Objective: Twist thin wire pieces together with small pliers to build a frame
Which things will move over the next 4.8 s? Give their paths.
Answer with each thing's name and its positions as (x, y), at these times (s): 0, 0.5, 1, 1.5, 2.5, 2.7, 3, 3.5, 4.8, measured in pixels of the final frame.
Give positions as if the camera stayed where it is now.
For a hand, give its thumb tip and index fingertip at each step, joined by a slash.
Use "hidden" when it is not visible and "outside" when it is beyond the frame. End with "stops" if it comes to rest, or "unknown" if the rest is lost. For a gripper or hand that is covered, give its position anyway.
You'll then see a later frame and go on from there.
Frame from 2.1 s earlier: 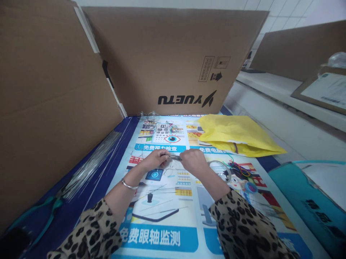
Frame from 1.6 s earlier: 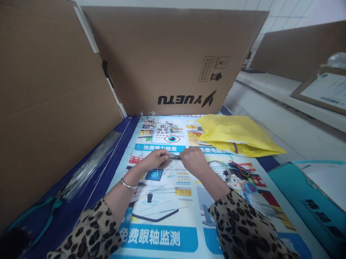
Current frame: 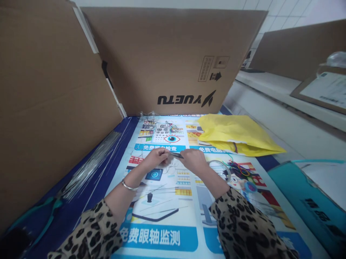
small metal pliers: (177, 155) (187, 145) (184, 149) (179, 155) (178, 156) (178, 156) (181, 153) (181, 156) (178, 163)
thin wire frame: (169, 156) (170, 155) (170, 155) (170, 158) (169, 158) (168, 158) (169, 158) (169, 158) (169, 163)
left hand: (169, 155)/(169, 157) (169, 153)/(169, 155) (169, 154)/(169, 156) (171, 157)/(171, 160) (171, 155)/(169, 158) (171, 156)/(169, 157) (171, 157)/(170, 159) (170, 157)/(169, 158) (170, 163)/(169, 164)
right hand: (179, 157)/(184, 158) (181, 148)/(183, 145) (181, 153)/(180, 148) (182, 159)/(187, 154) (177, 157)/(185, 159) (177, 158)/(185, 160) (181, 155)/(186, 154) (180, 159)/(184, 158) (178, 168)/(183, 163)

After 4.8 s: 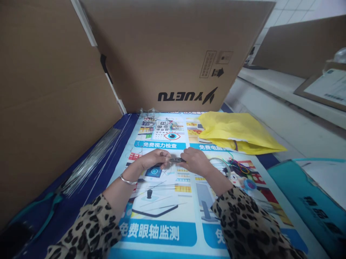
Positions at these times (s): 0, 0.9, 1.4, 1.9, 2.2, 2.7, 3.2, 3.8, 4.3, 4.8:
thin wire frame: (169, 160) (169, 161) (168, 158) (168, 157) (169, 157) (169, 158) (169, 157) (169, 157) (169, 157) (169, 153)
left hand: (170, 160)/(169, 161) (170, 159)/(168, 161) (171, 157)/(168, 157) (170, 156)/(169, 156) (169, 157)/(169, 157) (169, 160)/(169, 160) (169, 158)/(169, 158) (171, 158)/(169, 158) (171, 157)/(169, 157) (170, 151)/(167, 154)
right hand: (178, 165)/(183, 160) (177, 163)/(184, 160) (182, 161)/(183, 159) (183, 158)/(184, 157) (183, 157)/(184, 156) (182, 158)/(183, 157) (181, 160)/(182, 158) (181, 160)/(183, 158) (181, 161)/(183, 159) (181, 156)/(185, 156)

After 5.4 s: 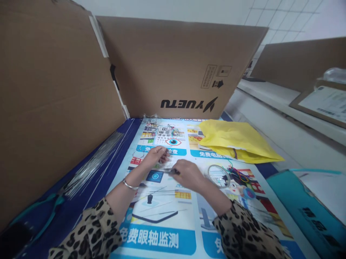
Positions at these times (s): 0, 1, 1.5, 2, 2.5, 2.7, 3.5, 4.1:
small metal pliers: (173, 171) (143, 225) (149, 214) (151, 209) (152, 210) (153, 209) (157, 205) (183, 158)
thin wire frame: (167, 155) (162, 148) (159, 147) (162, 152) (165, 158) (164, 156) (158, 147) (172, 161)
short thin wire piece: hidden hidden hidden hidden hidden hidden (159, 194) (176, 165)
left hand: (167, 148)/(168, 152) (161, 145)/(163, 146) (158, 143)/(160, 145) (162, 150)/(159, 155) (166, 155)/(162, 159) (165, 153)/(162, 157) (158, 145)/(157, 148) (171, 159)/(173, 163)
right hand: (171, 174)/(174, 173) (158, 214)/(157, 215) (160, 206)/(160, 207) (164, 205)/(163, 205) (163, 205)/(164, 205) (165, 205)/(165, 205) (171, 203)/(167, 204) (180, 169)/(179, 169)

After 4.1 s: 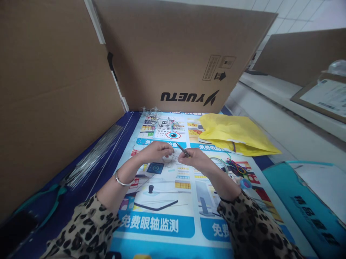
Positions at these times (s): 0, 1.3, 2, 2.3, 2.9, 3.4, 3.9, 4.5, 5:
small metal pliers: (183, 150) (180, 143) (179, 129) (180, 129) (182, 133) (183, 134) (182, 134) (179, 137) (180, 137)
thin wire frame: (172, 153) (169, 145) (164, 135) (164, 135) (167, 139) (167, 140) (167, 139) (167, 142) (168, 142)
short thin wire piece: (177, 158) (172, 147) (167, 136) (167, 135) (168, 138) hidden hidden hidden hidden
left hand: (172, 151)/(174, 155) (162, 147)/(165, 148) (162, 136)/(163, 137) (164, 134)/(163, 135) (167, 136)/(165, 137) (168, 138)/(165, 138) (167, 137)/(165, 138) (168, 140)/(166, 142) (169, 141)/(166, 143)
right hand: (181, 161)/(180, 161) (177, 149)/(176, 150) (169, 139)/(171, 138) (168, 137)/(171, 137) (170, 137)/(173, 137) (169, 138)/(172, 138) (171, 138)/(174, 139) (169, 141)/(171, 142) (170, 142)/(172, 142)

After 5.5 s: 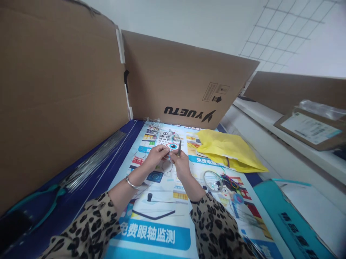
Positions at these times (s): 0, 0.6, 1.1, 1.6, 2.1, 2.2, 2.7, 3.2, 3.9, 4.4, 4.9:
small metal pliers: (180, 149) (175, 155) (173, 155) (171, 156) (171, 156) stops
thin wire frame: (170, 153) (163, 151) (164, 151) (164, 153) stops
left hand: (169, 149)/(168, 153) (161, 144)/(159, 147) (164, 147)/(161, 147) (166, 148)/(163, 150) stops
right hand: (170, 152)/(172, 153) (178, 156)/(178, 153) (176, 155)/(176, 153) (176, 155)/(175, 154) (176, 155)/(175, 154) (175, 155)/(174, 153) (175, 154)/(174, 153) (175, 154)/(174, 154) (175, 155)/(174, 155) (174, 158)/(173, 157) (174, 161)/(175, 161)

